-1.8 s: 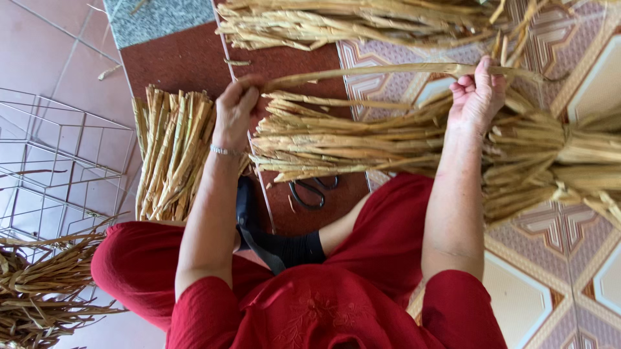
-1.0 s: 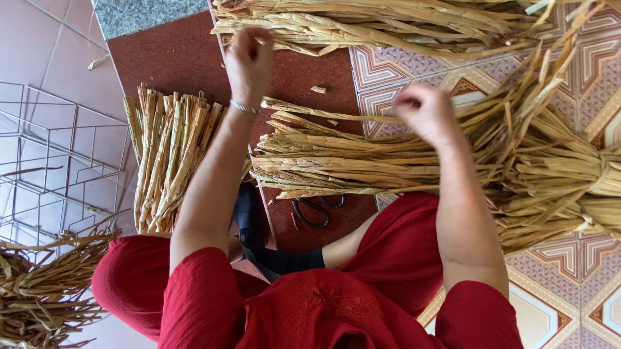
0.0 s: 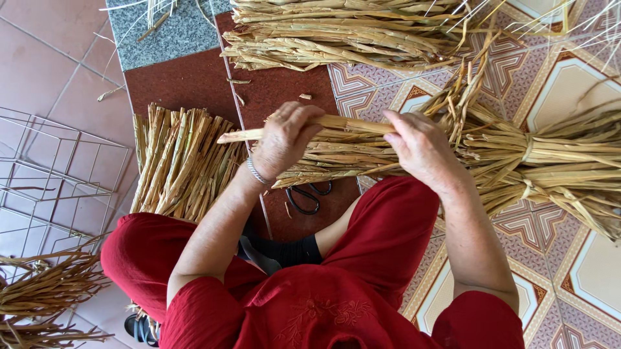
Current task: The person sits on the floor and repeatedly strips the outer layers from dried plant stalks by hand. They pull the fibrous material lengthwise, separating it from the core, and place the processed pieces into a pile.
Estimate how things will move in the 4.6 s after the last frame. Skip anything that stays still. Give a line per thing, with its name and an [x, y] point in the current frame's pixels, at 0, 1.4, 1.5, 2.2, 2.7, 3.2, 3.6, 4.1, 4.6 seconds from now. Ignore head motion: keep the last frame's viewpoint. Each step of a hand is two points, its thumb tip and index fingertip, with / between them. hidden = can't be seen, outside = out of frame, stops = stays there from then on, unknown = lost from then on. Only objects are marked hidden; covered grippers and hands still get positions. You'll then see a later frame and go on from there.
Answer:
dried plant stalk: [364, 126] [361, 155] [360, 155] [366, 157] [369, 165] [367, 166] [367, 147] [384, 135] [392, 157]
left hand: [323, 128]/[323, 115] [319, 149]/[326, 135] [321, 151]/[324, 141] [335, 157]/[335, 148] [353, 181]/[357, 157] [362, 178]/[362, 156] [353, 152]/[358, 146] [294, 138]/[300, 137] [351, 171]/[351, 142]
right hand: [384, 137]/[384, 120] [376, 169]/[373, 158] [378, 167]/[376, 158] [377, 163]/[379, 153] [382, 159]/[378, 152] [373, 159]/[372, 150] [373, 153]/[379, 139] [440, 137]/[439, 137] [418, 156]/[419, 154]

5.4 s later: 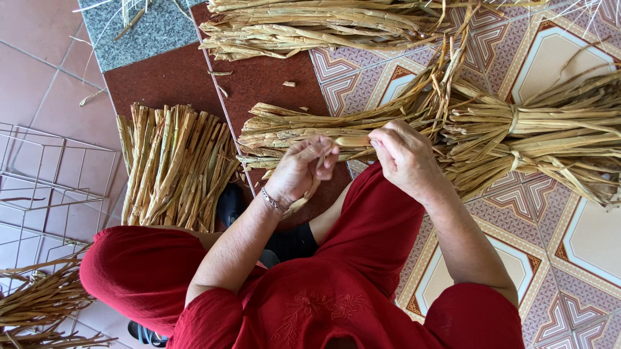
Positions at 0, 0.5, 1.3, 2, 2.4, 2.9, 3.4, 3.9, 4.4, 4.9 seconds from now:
dried plant stalk: [359, 142] [357, 151] [357, 155] [346, 93] [377, 104] [383, 112] [393, 114] [403, 132] [372, 122] [374, 132]
left hand: [326, 146]/[330, 152] [337, 161]/[338, 159] [356, 167]/[355, 142] [326, 132]/[328, 124] [344, 151]/[349, 130] [373, 128]/[373, 145] [367, 148]/[369, 165] [344, 179]/[343, 196] [353, 151]/[358, 166] [336, 170]/[345, 175]
right hand: [371, 142]/[373, 138] [368, 147]/[369, 145] [367, 149]/[364, 142] [377, 126]/[383, 125] [376, 102]/[367, 98] [396, 86]/[386, 91] [428, 70]/[416, 73] [489, 65]/[475, 65] [380, 124]/[364, 131] [383, 118]/[370, 128]

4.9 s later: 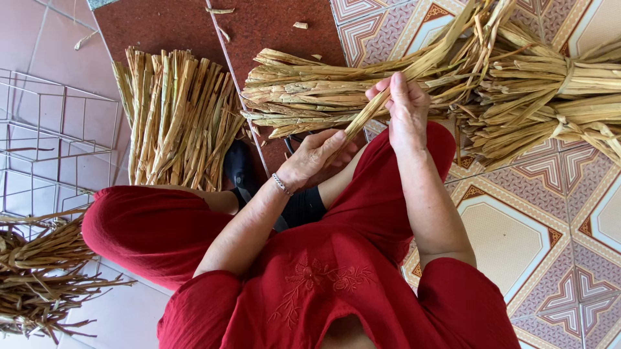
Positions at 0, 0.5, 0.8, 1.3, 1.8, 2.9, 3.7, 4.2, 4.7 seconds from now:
dried plant stalk: [388, 93] [381, 109] [368, 129] [366, 133] [354, 127] [354, 136] [350, 120] [340, 103] [363, 50]
left hand: [340, 136]/[350, 142] [336, 141]/[339, 129] [311, 141]/[315, 116] [302, 130]/[306, 114] [308, 131]/[311, 127] [346, 158]/[345, 127] [329, 130]/[330, 115] [257, 119]/[255, 103] [303, 128]/[306, 134]
right hand: [401, 77]/[384, 88] [366, 123]/[375, 113] [357, 137]/[356, 125] [351, 137]/[351, 128] [344, 138]/[344, 124] [358, 131]/[358, 125] [350, 121]/[351, 111] [353, 104]/[365, 101] [371, 59]/[386, 53]

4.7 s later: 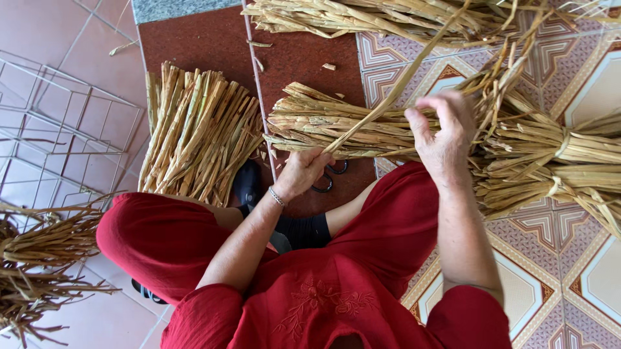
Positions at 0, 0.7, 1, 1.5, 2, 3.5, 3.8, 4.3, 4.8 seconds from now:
dried plant stalk: [393, 95] [433, 112] [429, 92] outside outside hidden hidden hidden hidden
dried plant stalk: hidden hidden hidden hidden hidden [387, 93] [370, 93] [376, 77] [397, 62]
left hand: [330, 155]/[331, 161] [319, 170]/[313, 173] [297, 127]/[301, 118] outside outside [308, 150]/[308, 143] [340, 135]/[352, 129] [366, 111]/[382, 110] [389, 70]/[401, 92]
right hand: [405, 104]/[419, 101] [484, 85]/[472, 85] [490, 75]/[479, 73] outside outside/[461, 2] [405, 86]/[402, 77] [358, 109]/[351, 102] [379, 82]/[359, 80] [421, 23]/[395, 36]

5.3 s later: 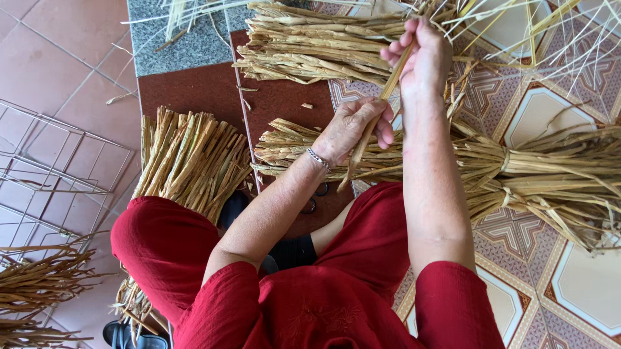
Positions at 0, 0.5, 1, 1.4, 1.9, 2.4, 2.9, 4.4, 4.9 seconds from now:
dried plant stalk: [393, 80] [416, 109] [406, 123] [351, 159] [346, 154] [350, 153] [351, 152] [340, 156] [342, 167]
left hand: [380, 100]/[389, 119] [392, 136]/[397, 153] [372, 160]/[373, 177] [349, 166]/[352, 174] [297, 163]/[300, 140] [293, 145]/[298, 131] [299, 165]/[298, 166] [313, 170]/[312, 164] [327, 186]/[326, 179]
right hand: [428, 21]/[411, 25] [496, 11]/[475, 24] [467, 28]/[454, 35] [352, 156]/[348, 140] [361, 155]/[363, 150] [365, 158]/[363, 161] [370, 143]/[368, 145] [350, 163]/[352, 151] [357, 154]/[355, 152]

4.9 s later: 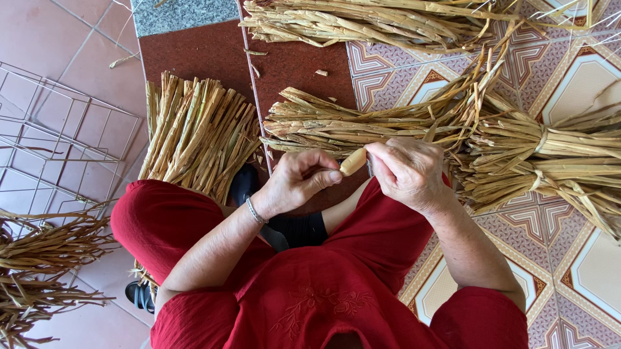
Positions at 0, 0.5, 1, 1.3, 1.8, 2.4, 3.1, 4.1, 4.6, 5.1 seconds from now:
dried plant stalk: [356, 160] [354, 166] [358, 116] [366, 132] [374, 121] [377, 145] [376, 140] hidden hidden hidden
dried plant stalk: hidden hidden hidden hidden hidden hidden hidden hidden [368, 96] [362, 122]
left hand: [338, 179]/[337, 172] [351, 181]/[352, 148] [332, 145]/[339, 124] [338, 167]/[350, 146] [364, 137]/[378, 150] [364, 167]/[369, 182] [329, 180]/[328, 182] [318, 94]/[320, 91] [317, 90]/[315, 90] [350, 134]/[360, 131]
right hand: [375, 148]/[372, 147] [368, 151]/[365, 151] [378, 140]/[394, 134] [396, 100]/[376, 103] [395, 84]/[375, 95] [402, 99]/[394, 102] [434, 97]/[419, 100] [435, 19]/[422, 19] [377, 101]/[361, 110] [377, 99]/[355, 101]

